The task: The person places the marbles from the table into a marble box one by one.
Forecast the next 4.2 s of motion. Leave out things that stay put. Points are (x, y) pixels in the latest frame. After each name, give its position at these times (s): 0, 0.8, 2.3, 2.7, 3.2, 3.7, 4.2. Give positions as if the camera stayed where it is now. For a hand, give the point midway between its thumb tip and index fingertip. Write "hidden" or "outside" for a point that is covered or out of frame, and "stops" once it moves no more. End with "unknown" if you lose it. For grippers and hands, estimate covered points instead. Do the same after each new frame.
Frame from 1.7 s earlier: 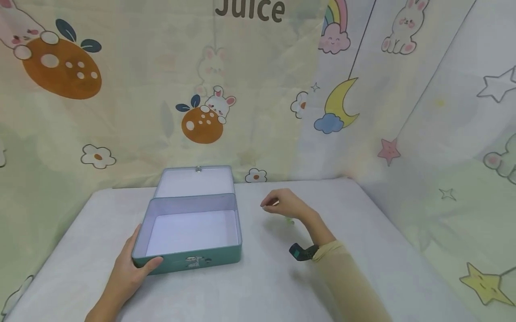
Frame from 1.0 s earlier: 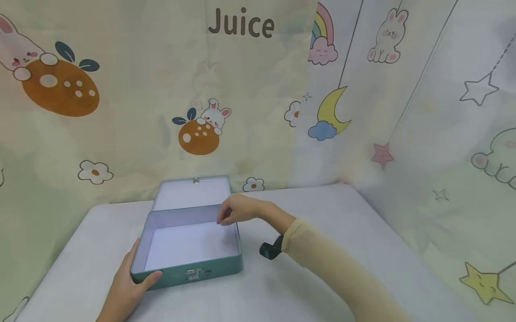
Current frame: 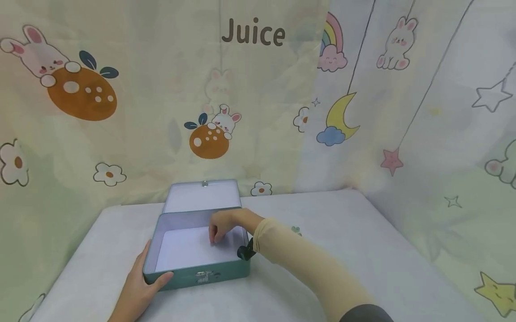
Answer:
green glass marble: (214, 242) (214, 242) (208, 255) (208, 255) hidden hidden hidden
right hand: (216, 244) (217, 243) (289, 219) (301, 234) (302, 239) stops

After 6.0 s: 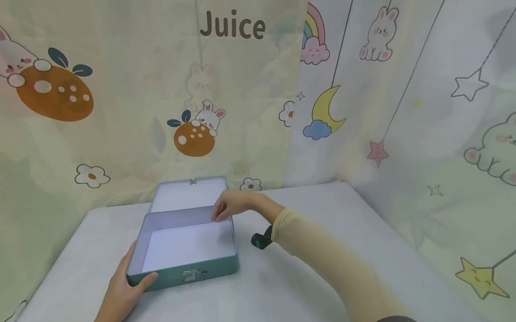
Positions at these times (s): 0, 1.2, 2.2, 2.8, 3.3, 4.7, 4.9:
green glass marble: (214, 219) (201, 241) (197, 253) (197, 253) hidden hidden hidden
right hand: (215, 222) (203, 244) (229, 215) (284, 217) (289, 223) stops

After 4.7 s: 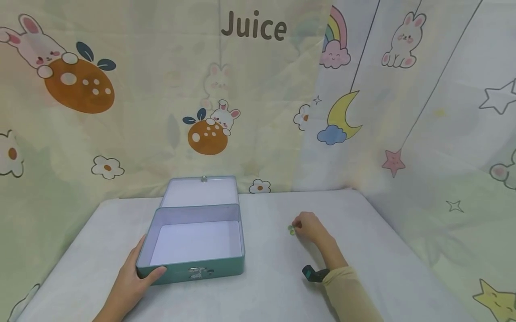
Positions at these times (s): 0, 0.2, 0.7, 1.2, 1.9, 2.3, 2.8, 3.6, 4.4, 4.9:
green glass marble: (293, 226) (293, 225) (296, 218) (267, 210) (222, 227) (217, 229) (210, 234) (209, 236) (209, 245) (209, 245)
right hand: (297, 229) (297, 229) (298, 222) (268, 214) (223, 227) (217, 229) (210, 235) (211, 238) (206, 232) (239, 214)

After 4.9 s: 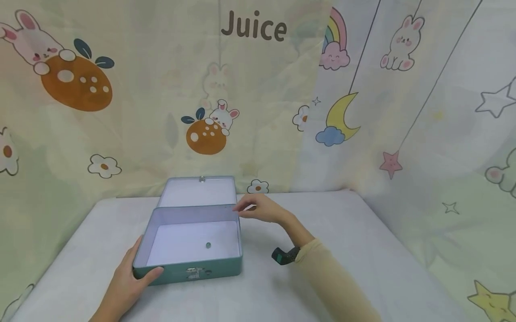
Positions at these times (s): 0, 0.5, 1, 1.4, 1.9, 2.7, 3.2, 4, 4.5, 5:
green glass marble: (288, 228) (288, 228) (288, 228) (287, 227) (285, 226) (279, 224) (272, 217) (224, 215) (203, 229) (205, 235)
right hand: (237, 214) (282, 215) (289, 225) (287, 228) (286, 228) (280, 226) (274, 221) (226, 219) (206, 233) (206, 236)

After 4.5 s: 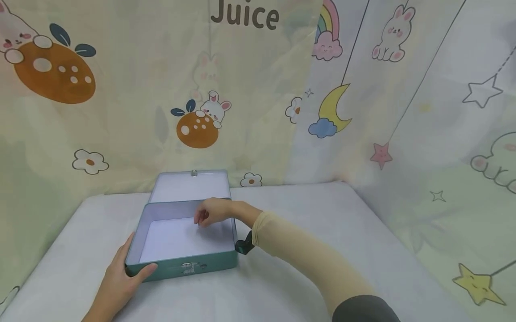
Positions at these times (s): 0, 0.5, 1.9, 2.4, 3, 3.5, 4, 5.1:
green glass marble: (197, 224) (199, 229) (201, 242) (201, 242) hidden hidden hidden hidden
right hand: (200, 228) (200, 231) (221, 214) (270, 214) (286, 227) (285, 227) (285, 228) (281, 223)

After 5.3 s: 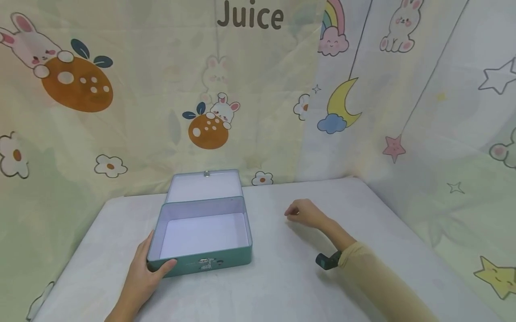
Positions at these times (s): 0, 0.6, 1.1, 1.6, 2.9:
yellow-green glass marble: (286, 215) (267, 204) (231, 204) (216, 217) (214, 233)
right hand: (289, 217) (268, 207) (233, 207) (217, 219) (216, 235)

